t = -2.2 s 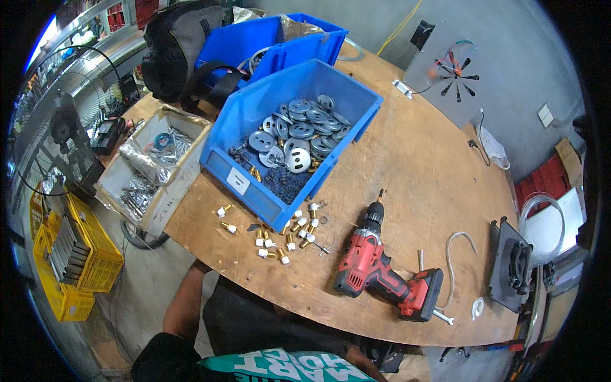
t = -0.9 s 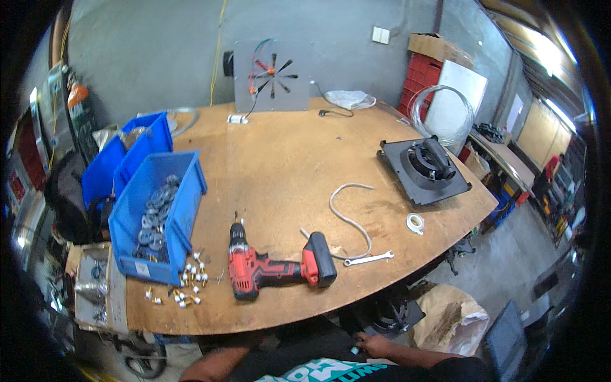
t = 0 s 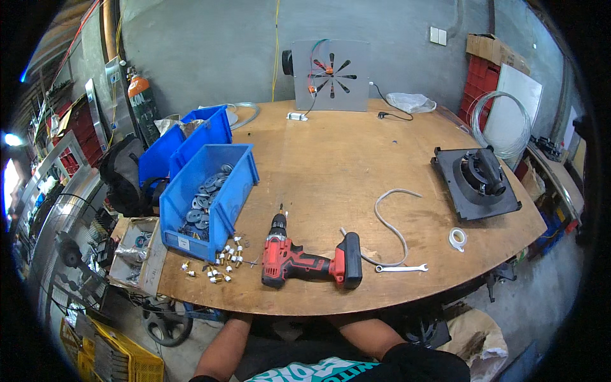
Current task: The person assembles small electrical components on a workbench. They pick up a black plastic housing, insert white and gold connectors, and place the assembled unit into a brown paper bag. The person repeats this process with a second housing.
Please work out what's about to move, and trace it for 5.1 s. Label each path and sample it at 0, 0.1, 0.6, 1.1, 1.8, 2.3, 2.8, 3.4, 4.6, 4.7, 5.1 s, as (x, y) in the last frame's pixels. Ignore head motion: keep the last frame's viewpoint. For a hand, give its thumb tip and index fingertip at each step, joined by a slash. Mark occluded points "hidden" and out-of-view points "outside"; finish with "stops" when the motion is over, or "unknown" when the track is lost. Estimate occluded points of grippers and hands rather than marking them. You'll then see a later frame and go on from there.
left hand: (273, 296)/(270, 284) (271, 296)/(268, 284) (275, 295)/(272, 284) (273, 294)/(270, 283) (261, 290)/(259, 280) (206, 319)/(205, 320) (204, 316)/(202, 318) (344, 353)/(350, 336) (365, 370)/(369, 363) stops
right hand: (326, 288)/(330, 282) (324, 288)/(328, 281) (321, 288)/(325, 281) (319, 289)/(323, 282) (318, 295)/(319, 287) (354, 323)/(356, 315) (374, 350)/(376, 343) (351, 359)/(354, 353) (346, 358)/(348, 350) (347, 357)/(349, 351) (349, 353)/(351, 346)

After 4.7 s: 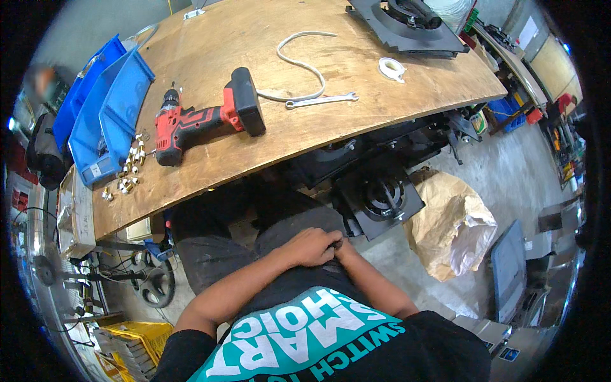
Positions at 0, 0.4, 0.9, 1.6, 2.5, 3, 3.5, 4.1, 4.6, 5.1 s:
left hand: (333, 251)/(335, 242) (331, 250)/(335, 241) (329, 234)/(334, 227) (314, 206)/(316, 199) (316, 209)/(313, 203) (308, 204)/(311, 195) (306, 204)/(306, 198) (306, 206)/(308, 198) (308, 210)/(308, 201) (310, 211)/(309, 203)
right hand: (315, 243)/(315, 235) (315, 236)/(316, 229) (311, 227)/(313, 220) (312, 223)/(319, 220) (305, 228)/(311, 225) (306, 228)/(311, 224) (310, 226)/(314, 223) (313, 226)/(318, 220) (310, 227)/(315, 224) (310, 228)/(315, 225)

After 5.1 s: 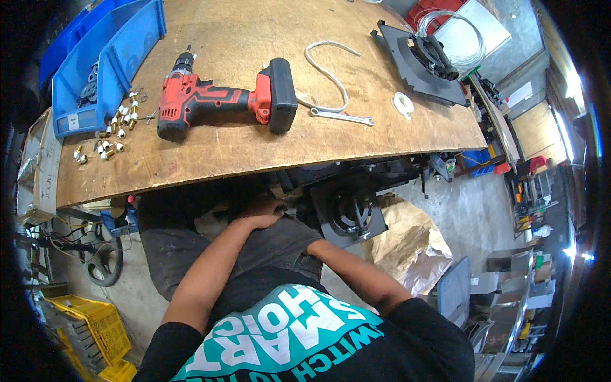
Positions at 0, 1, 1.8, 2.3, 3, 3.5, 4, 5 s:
right hand: (281, 232)/(285, 230) (271, 234)/(277, 229) (274, 232)/(278, 225) (278, 246)/(278, 236) (293, 254)/(288, 239) (288, 242)/(287, 230) (286, 234)/(286, 225) unknown

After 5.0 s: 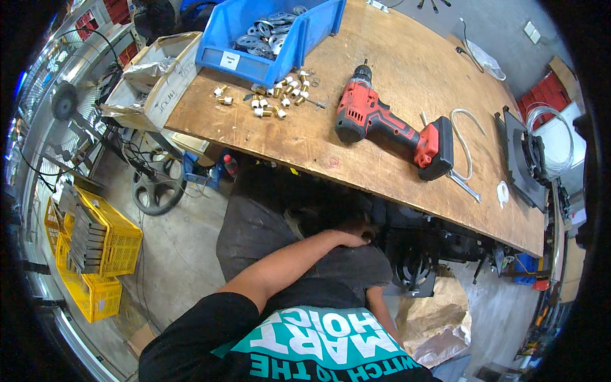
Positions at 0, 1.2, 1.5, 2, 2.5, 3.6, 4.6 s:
black and grey shoulder bag: (155, 17) (155, 17) (155, 17) (155, 17) (155, 17) (155, 17) outside
small silver coins: hidden hidden hidden hidden hidden (338, 161) outside
left hand: (366, 244)/(376, 233) (368, 253)/(370, 247) (367, 249)/(369, 245) (365, 251)/(366, 247) (370, 247)/(373, 239) (333, 173)/(318, 118) outside

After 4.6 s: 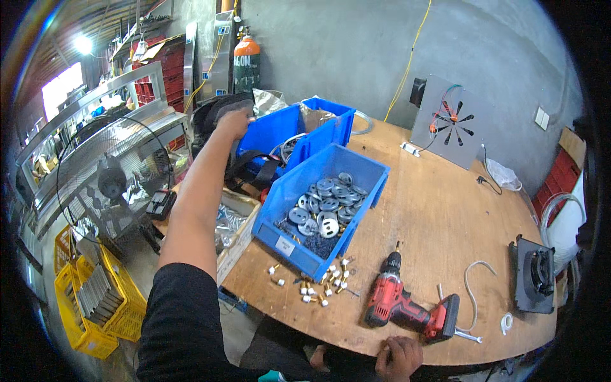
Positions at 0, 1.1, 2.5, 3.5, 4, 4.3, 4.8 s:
black and grey shoulder bag: (212, 119) (220, 140) stops
small silver coins: (251, 119) (229, 113) hidden hidden hidden hidden hidden
left hand: (251, 119)/(243, 116) (224, 111)/(220, 108) (228, 124)/(227, 116) (234, 121)/(234, 117) (229, 128)/(223, 120) (232, 124)/(229, 116) (238, 136)/(239, 129)

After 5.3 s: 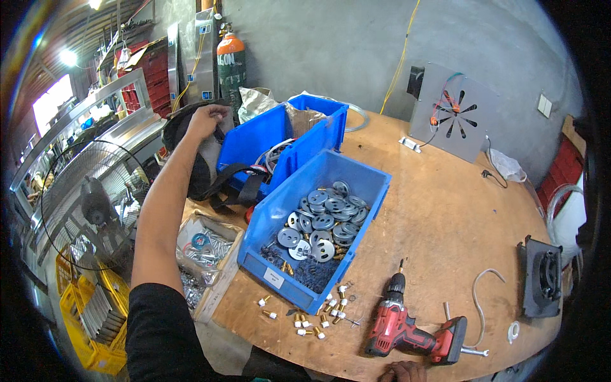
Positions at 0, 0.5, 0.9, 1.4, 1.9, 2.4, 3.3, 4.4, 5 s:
black and grey shoulder bag: (200, 150) (199, 150) (200, 150) (200, 149) (199, 150) (199, 151) (197, 150) (195, 150) (186, 139)
left hand: (220, 118)/(224, 109) (216, 118)/(220, 109) (223, 120)/(230, 113) (216, 122)/(224, 113) (215, 125)/(222, 116) (207, 132)/(218, 126) (212, 121)/(210, 121) (207, 138)/(205, 132) (213, 137)/(212, 137)

